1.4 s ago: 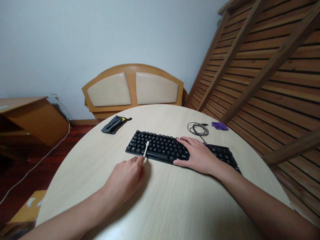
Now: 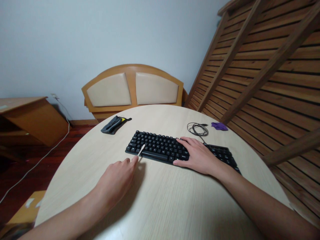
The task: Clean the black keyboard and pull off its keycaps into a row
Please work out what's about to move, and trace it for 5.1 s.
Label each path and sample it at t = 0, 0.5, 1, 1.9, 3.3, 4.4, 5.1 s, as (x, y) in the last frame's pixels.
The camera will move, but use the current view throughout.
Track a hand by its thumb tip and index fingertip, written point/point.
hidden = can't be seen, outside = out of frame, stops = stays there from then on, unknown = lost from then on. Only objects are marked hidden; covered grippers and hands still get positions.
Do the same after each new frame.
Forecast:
white toothbrush: (138, 156) (137, 144) (137, 146) (138, 153) (133, 140) (136, 148) (132, 152)
left hand: (124, 171)/(134, 164) (131, 150)/(135, 145) (131, 153)/(136, 147) (131, 162)/(135, 157) (129, 145)/(131, 141) (132, 155)/(134, 152) (123, 157)/(125, 160)

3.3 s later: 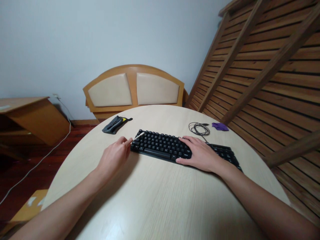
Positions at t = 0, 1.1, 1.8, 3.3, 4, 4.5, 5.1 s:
white toothbrush: (134, 139) (137, 148) (133, 151) (126, 148) (149, 146) (164, 161) (192, 147)
left hand: (130, 145)/(132, 141) (133, 155)/(135, 152) (124, 157)/(126, 159) (123, 153)/(120, 158) (149, 151)/(151, 158) (165, 168)/(165, 173) (150, 153)/(149, 142)
right hand: (177, 159)/(179, 138) (178, 159)/(178, 138) (178, 159)/(180, 139) (179, 159)/(180, 138) (177, 158)/(177, 141) (165, 157)/(160, 162) (189, 140)/(187, 147)

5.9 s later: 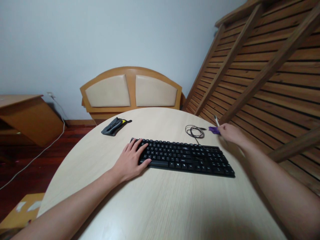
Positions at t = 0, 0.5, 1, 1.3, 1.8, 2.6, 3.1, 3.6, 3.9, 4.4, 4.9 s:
black keyboard: (178, 157) (179, 157) (179, 159) (179, 159) (179, 159) (177, 160) (179, 164) stops
white toothbrush: (220, 129) (219, 135) (221, 136) (219, 131) (215, 134) stops
wire keycap puller with black handle: (115, 126) (115, 126) (115, 126) (113, 126) (111, 127) (137, 130) (142, 137) (149, 144) (150, 145) (148, 142) (148, 139)
left hand: (150, 159)/(147, 144) (150, 159)/(148, 144) (143, 149)/(141, 140) (122, 126)/(120, 122) (112, 130)/(114, 127) (131, 135)/(133, 136) (137, 140)/(139, 144) (142, 153)/(147, 150) (142, 155)/(147, 150) (139, 146)/(144, 147) (138, 144)/(144, 144)
right hand: (218, 126)/(217, 132) (216, 133)/(219, 131) (216, 135)/(218, 131) (212, 133)/(216, 128) (211, 132)/(215, 130) (183, 171)/(172, 146) (198, 138)/(192, 134) (197, 142)/(194, 140) (198, 139)/(195, 139) (203, 137)/(203, 135) (160, 141)/(159, 134)

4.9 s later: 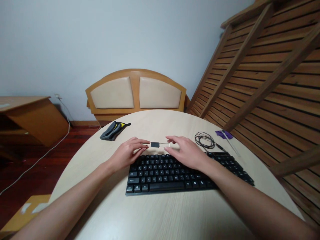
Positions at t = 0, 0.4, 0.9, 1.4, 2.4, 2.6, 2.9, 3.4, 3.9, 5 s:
wire keycap puller with black handle: (155, 145) (153, 141) (152, 145) (135, 141) (138, 144) (138, 143) (138, 143) (136, 142) (133, 143) (136, 145)
left hand: (144, 149)/(150, 149) (145, 143)/(142, 137) (153, 143)/(152, 143) (138, 136)/(137, 139) (141, 147)/(142, 146) (142, 146)/(142, 145) (142, 144)/(141, 144) (141, 143)/(138, 145) (139, 142)/(135, 145) (143, 145)/(139, 145)
right hand: (167, 147)/(166, 139) (158, 145)/(157, 149) (156, 151)/(155, 150) (152, 170)/(154, 157) (145, 157)/(141, 158) (145, 154)/(141, 158) (146, 155)/(141, 156) (145, 155)/(141, 155) (145, 157)/(142, 155) (145, 160)/(143, 159)

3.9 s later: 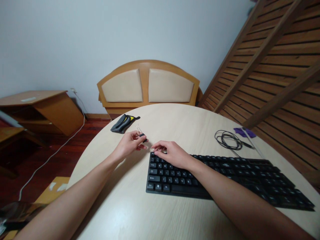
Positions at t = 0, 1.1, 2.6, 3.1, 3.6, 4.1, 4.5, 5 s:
left hand: (149, 137)/(145, 139) (153, 140)/(149, 140) (153, 144)/(152, 149) (152, 142)/(150, 148) (151, 141)/(148, 146) (152, 143)/(151, 147) (151, 144)/(149, 151) (152, 144)/(150, 150)

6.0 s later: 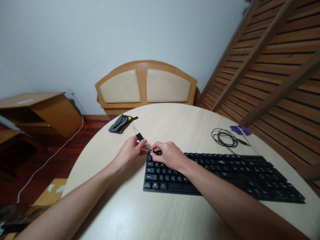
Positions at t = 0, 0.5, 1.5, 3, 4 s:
black keycap: (151, 151) (154, 142) (156, 129) (146, 118) (145, 118)
right hand: (152, 155)/(150, 151) (154, 147)/(153, 143) (158, 132)/(156, 130) (146, 120)/(146, 117) (150, 130)/(149, 122)

